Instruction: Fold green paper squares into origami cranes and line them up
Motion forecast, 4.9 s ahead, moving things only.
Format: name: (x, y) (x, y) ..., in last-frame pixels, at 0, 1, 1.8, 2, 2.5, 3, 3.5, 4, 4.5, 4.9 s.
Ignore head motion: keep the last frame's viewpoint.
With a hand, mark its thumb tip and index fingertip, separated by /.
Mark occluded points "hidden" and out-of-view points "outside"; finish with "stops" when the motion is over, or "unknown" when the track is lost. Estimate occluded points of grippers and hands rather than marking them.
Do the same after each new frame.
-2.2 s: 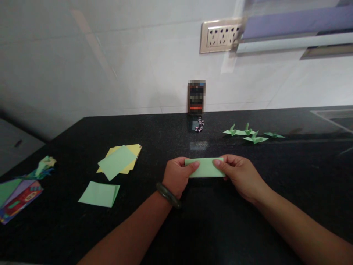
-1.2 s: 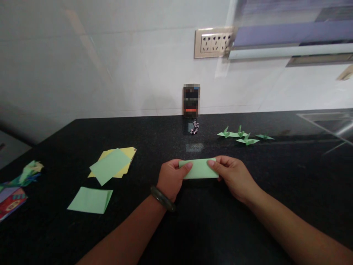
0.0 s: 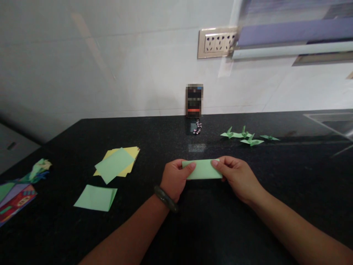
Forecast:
folded green paper square: (202, 169) (204, 175) (196, 169) (201, 173) (201, 170) (201, 175) (203, 176) (201, 175) (200, 185) (196, 176)
left hand: (197, 162)/(196, 167) (203, 168)/(204, 173) (193, 162)/(194, 166) (198, 165)/(199, 170) (198, 163)/(197, 168) (205, 171)/(202, 177) (207, 173)/(204, 177) (206, 171)/(205, 175) (206, 170)/(206, 171) (199, 163)/(199, 163)
right hand: (212, 161)/(215, 170) (201, 174)/(202, 175) (202, 173)/(204, 178) (201, 174)/(201, 179) (205, 169)/(208, 177) (205, 171)/(205, 174) (223, 152)/(221, 156) (216, 157)/(215, 164) (204, 175)/(208, 180) (202, 178)/(206, 184)

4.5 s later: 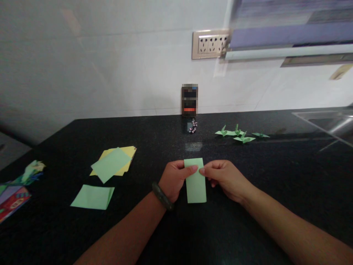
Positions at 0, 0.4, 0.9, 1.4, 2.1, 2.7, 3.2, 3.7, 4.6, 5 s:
folded green paper square: (195, 180) (191, 173) (191, 174) (183, 166) (219, 154) (202, 188) (196, 172) (186, 163) (191, 167) (196, 166)
left hand: (200, 166)/(200, 167) (194, 159)/(194, 160) (193, 160)/(193, 160) (185, 153)/(185, 153) (198, 165)/(198, 176) (207, 176)/(205, 185) (199, 162)/(200, 169) (185, 153)/(186, 157) (193, 159)/(195, 158) (188, 155)/(196, 159)
right hand: (199, 171)/(202, 176) (197, 174)/(201, 180) (197, 170)/(195, 173) (198, 190)/(203, 193) (224, 144)/(233, 151) (210, 155)/(211, 160) (204, 160)/(207, 168) (204, 175)/(202, 174) (199, 177)/(196, 180) (201, 166)/(206, 174)

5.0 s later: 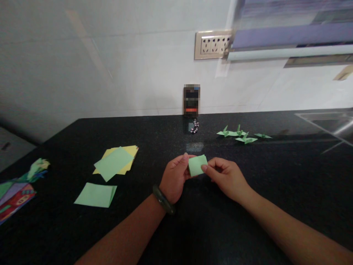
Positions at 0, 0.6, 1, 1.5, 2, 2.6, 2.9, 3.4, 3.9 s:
folded green paper square: (197, 166) (197, 167) (197, 167) (199, 169) (201, 172) (201, 181) (198, 178) (194, 176) (197, 172)
left hand: (190, 155)/(198, 159) (199, 162)/(199, 161) (197, 162)/(198, 161) (199, 164)/(201, 163) (201, 166)/(202, 165) (201, 171)/(203, 178) (200, 168)/(200, 173) (198, 166)/(196, 170) (196, 164)/(196, 169)
right hand: (202, 166)/(208, 174) (202, 167)/(208, 176) (203, 166)/(207, 175) (206, 161)/(207, 165) (207, 162)/(208, 168) (203, 170)/(204, 176) (205, 168)/(204, 172) (204, 191)/(203, 189) (198, 176)/(200, 168)

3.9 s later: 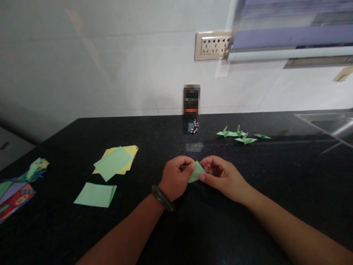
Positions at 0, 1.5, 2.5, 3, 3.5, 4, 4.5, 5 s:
left hand: (195, 164)/(196, 169) (193, 161)/(191, 164) (195, 162)/(195, 163) (201, 168)/(200, 171) (200, 167)/(200, 170) (196, 162)/(197, 165) (193, 158)/(192, 162) (194, 161)/(194, 162)
right hand: (198, 176)/(200, 168) (203, 176)/(201, 173) (198, 170)/(200, 170) (199, 173)/(203, 177) (199, 177)/(201, 180) (201, 175)/(202, 174) (202, 173)/(202, 166) (202, 173)/(203, 172)

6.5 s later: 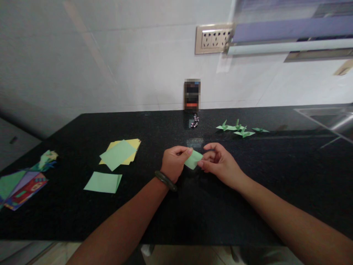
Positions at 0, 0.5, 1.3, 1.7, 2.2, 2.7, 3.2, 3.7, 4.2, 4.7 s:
folded green paper square: (194, 160) (205, 166) (206, 162) (207, 163) (209, 164) (206, 163) (202, 166) (201, 159) (201, 161) (204, 159)
left hand: (194, 150)/(194, 152) (203, 160)/(202, 163) (202, 160)/(200, 161) (201, 161)/(200, 167) (202, 161)/(201, 169) (200, 161)/(199, 166) (201, 160)/(201, 165) (198, 155)/(196, 159) stops
right hand: (198, 165)/(201, 153) (206, 151)/(206, 151) (202, 159)/(205, 161) (203, 158)/(205, 160) (206, 152)/(204, 158) (205, 154)/(207, 160) (202, 158)/(204, 165) (208, 148)/(204, 152) (206, 150)/(208, 158) (206, 150)/(208, 156)

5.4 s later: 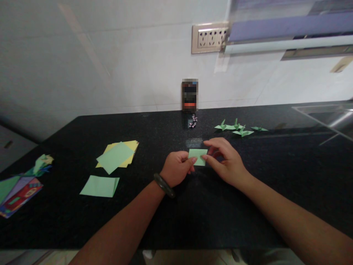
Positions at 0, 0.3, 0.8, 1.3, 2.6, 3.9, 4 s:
folded green paper square: (198, 157) (197, 157) (199, 158) (195, 156) (198, 152) (193, 147) (193, 148)
left hand: (198, 158)/(195, 168) (197, 159)/(194, 168) (198, 158)/(196, 162) (189, 150)/(196, 148) (198, 157)/(197, 153) (195, 157)/(198, 153) (197, 158)/(200, 152)
right hand: (205, 155)/(203, 145) (206, 159)/(198, 151) (203, 160)/(201, 162) (201, 171)/(191, 158) (204, 155)/(215, 152) (204, 156)/(200, 157) (205, 153)/(202, 155)

